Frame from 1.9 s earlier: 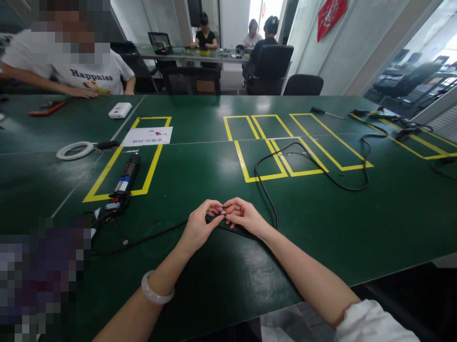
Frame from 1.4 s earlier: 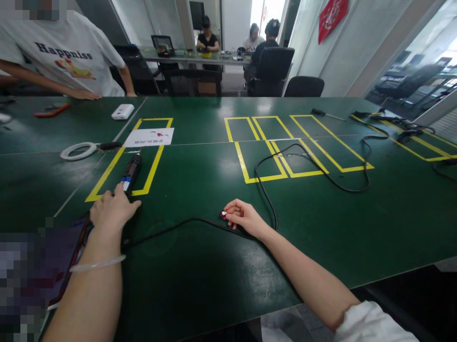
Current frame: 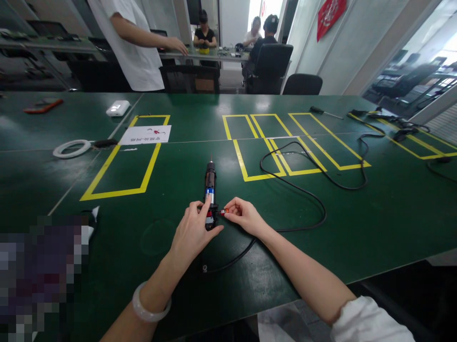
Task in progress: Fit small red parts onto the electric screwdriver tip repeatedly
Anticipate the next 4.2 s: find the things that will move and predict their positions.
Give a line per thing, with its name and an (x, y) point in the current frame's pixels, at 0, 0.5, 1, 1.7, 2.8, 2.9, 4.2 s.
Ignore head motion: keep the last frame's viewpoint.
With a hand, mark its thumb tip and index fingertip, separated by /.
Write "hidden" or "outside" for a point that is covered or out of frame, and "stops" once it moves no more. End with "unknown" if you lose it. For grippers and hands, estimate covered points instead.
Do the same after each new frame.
black electric screwdriver with blue label: (210, 193) (212, 193) (210, 192) (209, 195) (207, 196) (207, 196) (198, 191)
left hand: (219, 226)/(212, 197) (222, 223)/(214, 197) (219, 216)/(212, 195) (218, 216)/(211, 194) (218, 217)/(215, 201) (217, 217)/(213, 204) (196, 211)/(196, 191)
right hand: (224, 215)/(226, 211) (223, 215)/(221, 215) (228, 216)/(217, 214) (228, 214)/(221, 213) (228, 213)/(221, 212) (228, 213)/(220, 211) (231, 206)/(231, 205)

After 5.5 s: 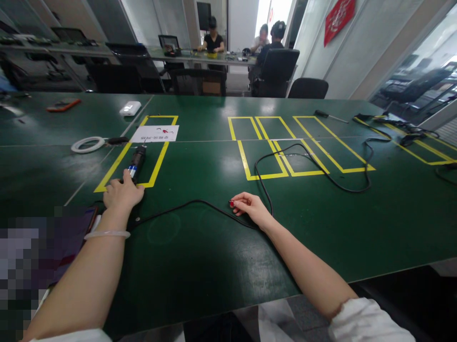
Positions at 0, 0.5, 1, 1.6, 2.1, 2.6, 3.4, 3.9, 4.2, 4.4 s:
black electric screwdriver with blue label: (133, 169) (167, 179) (213, 197) (218, 198) (217, 197) (209, 192) (136, 169) stops
small red part: (232, 203) (234, 200) (232, 221) (227, 220) (224, 218) (211, 217) (138, 188) (137, 187) (191, 187) (223, 203)
left hand: (143, 183)/(127, 172) (175, 201)/(165, 183) (216, 227)/(213, 200) (222, 227)/(218, 202) (225, 223)/(217, 199) (211, 218)/(207, 195) (141, 188)/(132, 178) (140, 185)/(128, 187) (192, 191)/(191, 188) (222, 205)/(226, 199)
right hand: (233, 203)/(232, 202) (235, 200)/(236, 199) (232, 220)/(233, 217) (226, 223)/(225, 220) (230, 219)/(225, 217) (238, 210)/(234, 210) (240, 209)/(236, 210) (239, 210)/(236, 211) (239, 210)/(235, 210) (235, 208)/(232, 209)

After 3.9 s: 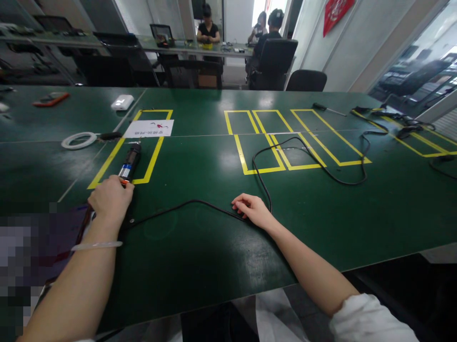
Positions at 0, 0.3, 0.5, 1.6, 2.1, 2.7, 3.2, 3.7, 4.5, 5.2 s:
black electric screwdriver with blue label: (127, 166) (128, 167) (128, 167) (128, 166) (129, 168) (171, 179) (209, 189) (209, 190) (215, 189) (215, 188)
small red part: (131, 182) (186, 182) (219, 197) (233, 200) (232, 201) (236, 196) (222, 209) stops
left hand: (134, 181)/(122, 183) (188, 186)/(187, 182) (219, 199)/(222, 193) (137, 188)/(119, 180) (138, 186)/(122, 177) (176, 203)/(167, 187) (213, 219)/(208, 197) (217, 220)/(211, 198) (219, 218)/(213, 197) (221, 213)/(212, 194)
right hand: (236, 204)/(232, 205) (236, 204)/(232, 204) (232, 202)/(229, 203) (236, 198)/(236, 200) (234, 199)/(235, 201) (239, 194)/(239, 196) (223, 213)/(223, 208) (223, 216)/(221, 212) (222, 216)/(223, 214) (230, 211)/(222, 211)

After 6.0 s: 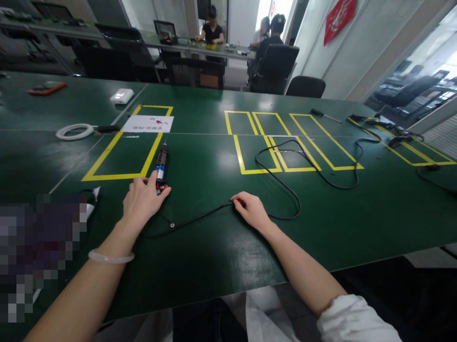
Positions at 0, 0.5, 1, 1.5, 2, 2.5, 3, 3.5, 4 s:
black electric screwdriver with blue label: (161, 167) (127, 160) (127, 160) (125, 160) (170, 178) (205, 187) (198, 186) stops
small red part: (165, 188) (133, 176) (133, 176) (132, 177) (173, 201) (220, 209) stops
left hand: (170, 186)/(157, 173) (139, 176)/(122, 170) (138, 179)/(124, 166) (139, 180)/(125, 171) (174, 204)/(168, 197) (217, 213)/(217, 210) (214, 213)/(215, 202) (206, 219)/(200, 192) (205, 219)/(199, 192)
right hand: (235, 201)/(230, 202) (234, 202)/(229, 203) (234, 202)/(229, 203) (235, 200)/(230, 202) (239, 204)/(236, 201) (226, 210)/(226, 206) (217, 213)/(218, 208) stops

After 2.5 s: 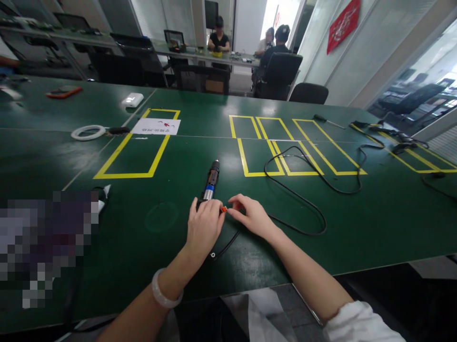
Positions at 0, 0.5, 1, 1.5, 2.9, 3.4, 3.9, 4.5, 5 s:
black electric screwdriver with blue label: (210, 187) (204, 186) (204, 186) (204, 187) (154, 170) (133, 162) (134, 161) (187, 179) (212, 186)
small red part: (224, 209) (222, 210) (223, 210) (225, 210) (228, 206) (226, 207) (226, 206) (219, 200) (221, 206)
left hand: (221, 213)/(221, 210) (218, 213)/(219, 202) (210, 219)/(205, 192) (209, 219)/(204, 192) (158, 191)/(154, 177) (141, 182)/(131, 166) (145, 182)/(133, 166) (191, 207)/(186, 184) (217, 218)/(214, 192)
right hand: (230, 210)/(230, 207) (221, 212)/(222, 209) (222, 212)/(223, 208) (222, 213)/(223, 209) (228, 207)/(230, 204) (226, 209)/(227, 206) (226, 208)/(228, 203) (221, 204)/(218, 199) (222, 210)/(219, 207)

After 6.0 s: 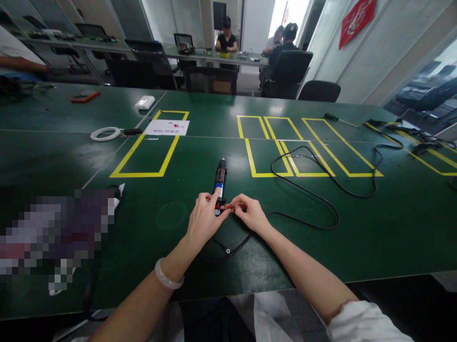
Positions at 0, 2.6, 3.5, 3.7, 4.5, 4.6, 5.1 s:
black electric screwdriver with blue label: (219, 185) (146, 165) (148, 164) (155, 167) (220, 187) (221, 187) (217, 185)
small red part: (226, 206) (146, 182) (152, 181) (159, 186) (220, 205) (229, 208) (232, 208)
left hand: (227, 210)/(220, 189) (73, 207)/(72, 201) (156, 182)/(148, 177) (163, 187)/(157, 182) (225, 211)/(225, 206) (229, 210)/(230, 208) (234, 210)/(233, 209)
right hand: (237, 209)/(231, 207) (239, 203)/(236, 205) (239, 202)/(236, 204) (239, 203)/(235, 205) (241, 236)/(251, 239) (239, 224)/(243, 228) (231, 206)/(236, 212)

